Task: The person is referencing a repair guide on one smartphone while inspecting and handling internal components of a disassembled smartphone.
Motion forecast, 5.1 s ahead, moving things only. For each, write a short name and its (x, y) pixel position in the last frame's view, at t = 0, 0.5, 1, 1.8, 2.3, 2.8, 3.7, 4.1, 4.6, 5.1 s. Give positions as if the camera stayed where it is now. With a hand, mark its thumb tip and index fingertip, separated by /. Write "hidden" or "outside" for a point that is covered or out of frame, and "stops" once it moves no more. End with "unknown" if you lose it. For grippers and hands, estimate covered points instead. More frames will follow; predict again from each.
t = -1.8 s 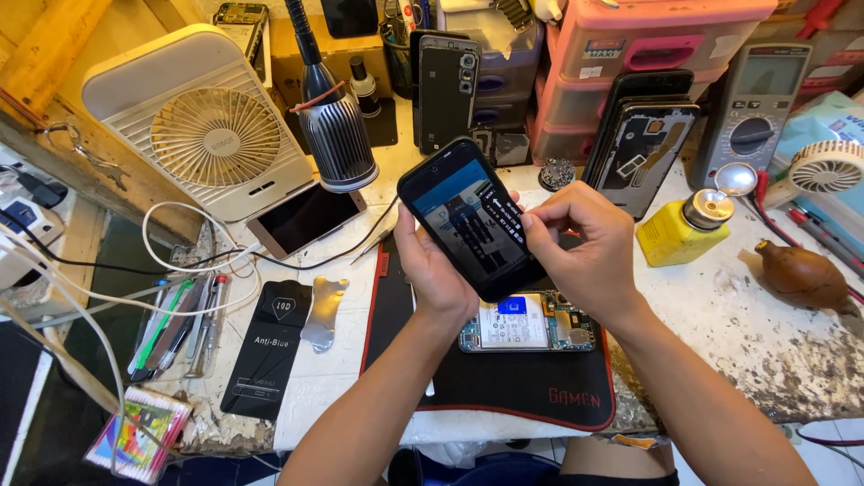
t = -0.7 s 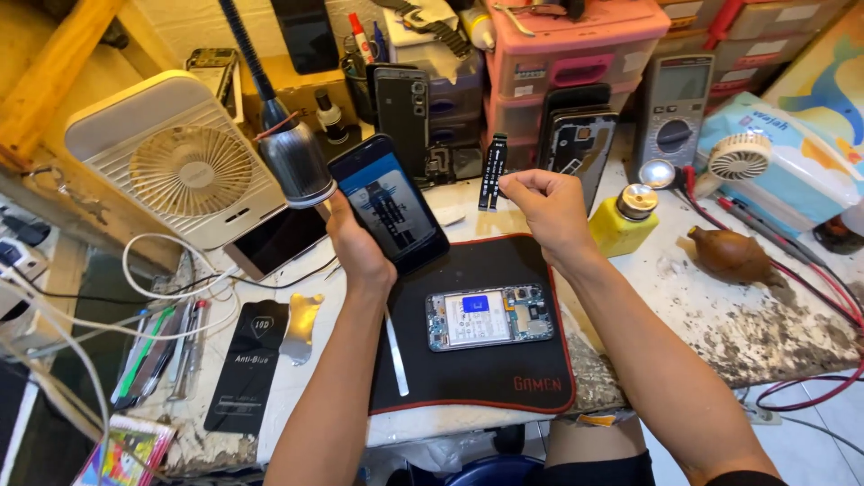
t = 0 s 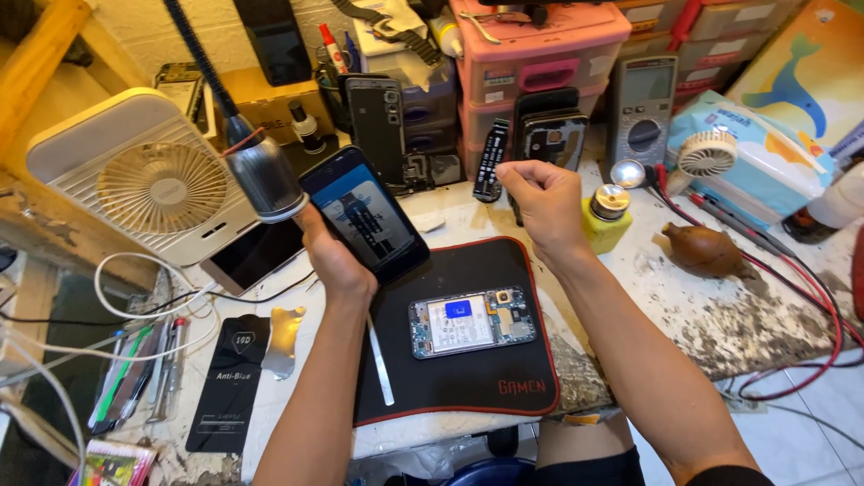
black flex cable with gold back: (493, 161) (480, 166) (478, 168) (464, 176) (450, 184) (451, 206) (441, 220) (443, 210) (441, 214) (462, 198)
left hand: (297, 205)/(323, 187) (311, 204)/(329, 193) (308, 201)/(335, 187) (303, 209)/(339, 202) (304, 204)/(344, 190) (297, 205)/(328, 187) (311, 206)/(315, 179) (301, 201)/(341, 194) (321, 206)/(352, 186) (322, 214)/(356, 191)
right hand: (495, 165)/(494, 163) (483, 173)/(486, 168) (484, 178)/(482, 175) (474, 198)/(471, 183) (462, 215)/(460, 170) (454, 209)/(443, 195) (445, 223)/(460, 184) (447, 216)/(443, 204) (449, 215)/(451, 213) (469, 193)/(467, 185)

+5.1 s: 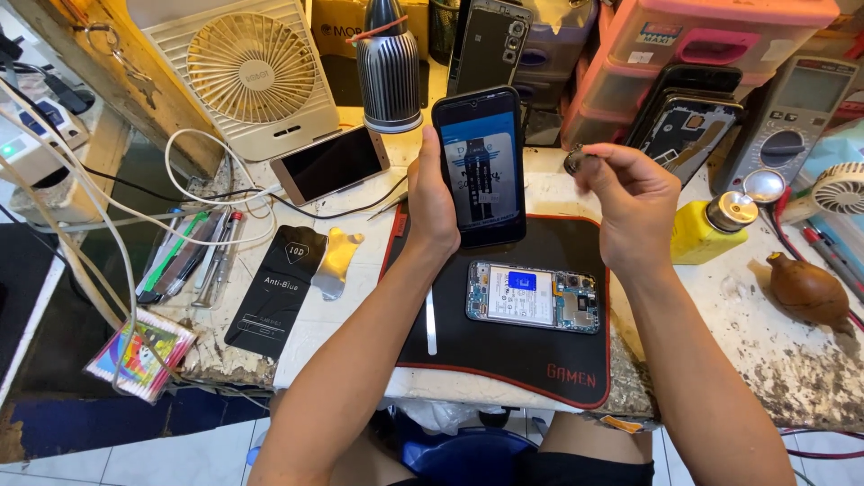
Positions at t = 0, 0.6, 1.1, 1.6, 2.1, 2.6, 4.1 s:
black smartphone with lit screen: (479, 167) (481, 168) (490, 170) (493, 173) (495, 175) (497, 180) (532, 195)
black flex cable with gold back: (575, 163) (546, 183) (540, 184) (542, 186) (544, 185) (543, 185) (569, 176)
left hand: (426, 139)/(464, 124) (425, 130)/(470, 130) (453, 139)/(477, 123) (448, 140)/(473, 121) (444, 139)/(472, 118) (438, 140)/(468, 117) (455, 148)/(501, 148)
right hand: (587, 159)/(585, 150) (558, 174)/(547, 169) (538, 179)/(534, 177) (541, 178)/(538, 176) (539, 176)/(536, 178) (538, 182)/(540, 179) (572, 187)/(570, 182)

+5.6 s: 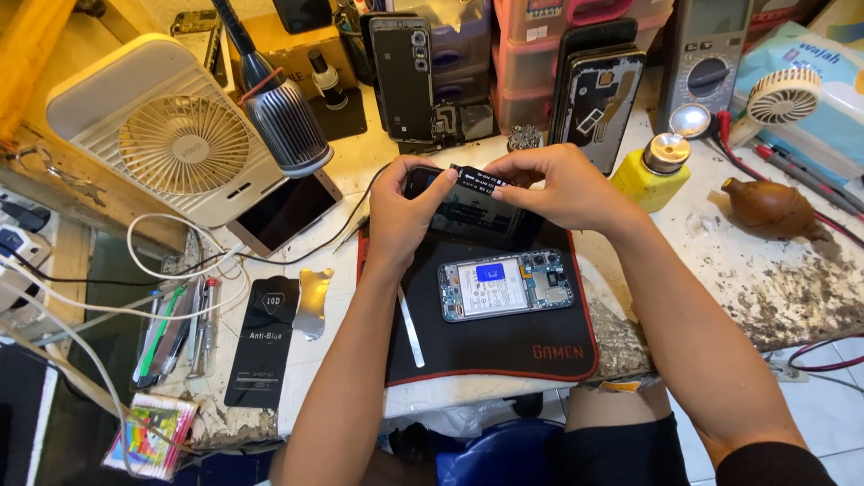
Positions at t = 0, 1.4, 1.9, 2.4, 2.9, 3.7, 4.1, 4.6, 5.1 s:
black smartphone with lit screen: (467, 211) (469, 207) (467, 210) (471, 195) (429, 173) (429, 174) (433, 175) (438, 179) (438, 180)
black flex cable with gold back: (483, 182) (484, 179) (481, 180) (497, 161) (490, 147) (501, 152) (505, 152) (518, 159) (518, 159)
left hand: (457, 171)/(441, 169) (451, 171)/(440, 166) (447, 170)/(440, 165) (389, 145)/(408, 145) (354, 154)/(382, 104) (351, 148)/(406, 117) (359, 151)/(415, 121) (367, 155)/(407, 102) (362, 153)/(418, 114)
right hand: (496, 192)/(483, 177) (516, 190)/(501, 181) (517, 190)/(507, 183) (525, 175)/(520, 166) (496, 186)/(497, 176) (505, 186)/(507, 177) (510, 188)/(514, 181) (519, 193)/(524, 188) (521, 194)/(522, 188)

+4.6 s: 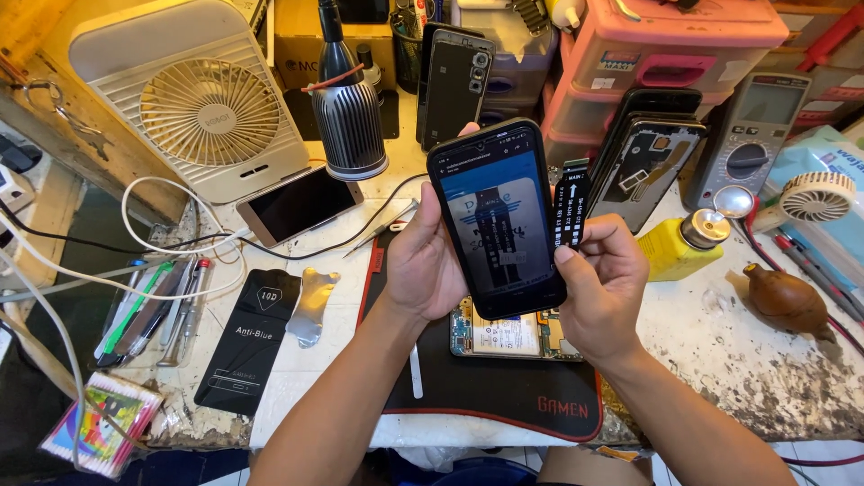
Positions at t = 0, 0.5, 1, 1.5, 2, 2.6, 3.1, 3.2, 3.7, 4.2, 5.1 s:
black smartphone with lit screen: (497, 219) (497, 220) (498, 220) (497, 220) (493, 219) (466, 200) (459, 196) (460, 196) (455, 205) (448, 202) (444, 200)
black flex cable with gold back: (571, 211) (571, 210) (572, 210) (567, 212) (562, 208) (549, 173) (540, 178) (538, 179) (523, 213) (519, 274) hidden
left hand: (429, 179)/(480, 132) (422, 175)/(491, 148) (429, 181)/(488, 137) (421, 179)/(476, 139) (426, 176)/(477, 132) (411, 164)/(478, 151) (402, 166)/(461, 146) (405, 166)/(462, 146) (406, 164)/(458, 157) (386, 166)/(430, 158) (385, 159)/(429, 152)
right hand: (566, 245)/(571, 240) (567, 246)/(569, 240) (566, 246)/(570, 239) (565, 246)/(568, 241) (560, 245)/(562, 240) (548, 207)/(550, 204) (545, 206)/(543, 204) (546, 207)/(543, 205) (548, 207)/(539, 217) (525, 245)/(524, 237) (501, 278)/(503, 272)

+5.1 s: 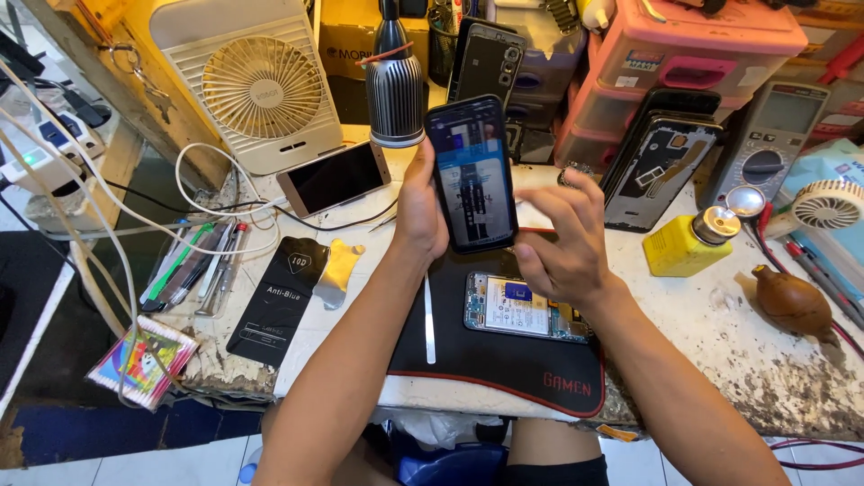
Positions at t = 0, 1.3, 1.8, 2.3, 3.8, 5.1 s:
black smartphone with lit screen: (471, 174) (487, 179) (489, 181) (485, 182) (503, 178) (512, 176)
left hand: (421, 132)/(461, 129) (434, 145)/(472, 130) (436, 143)/(476, 130) (446, 132)/(494, 135) (493, 195)/(495, 133) (475, 154)/(507, 148)
right hand: (519, 247)/(521, 246) (490, 250)/(486, 206) (492, 249)/(488, 208) (493, 251)/(483, 226) (519, 222)/(508, 194) (516, 231)/(512, 183)

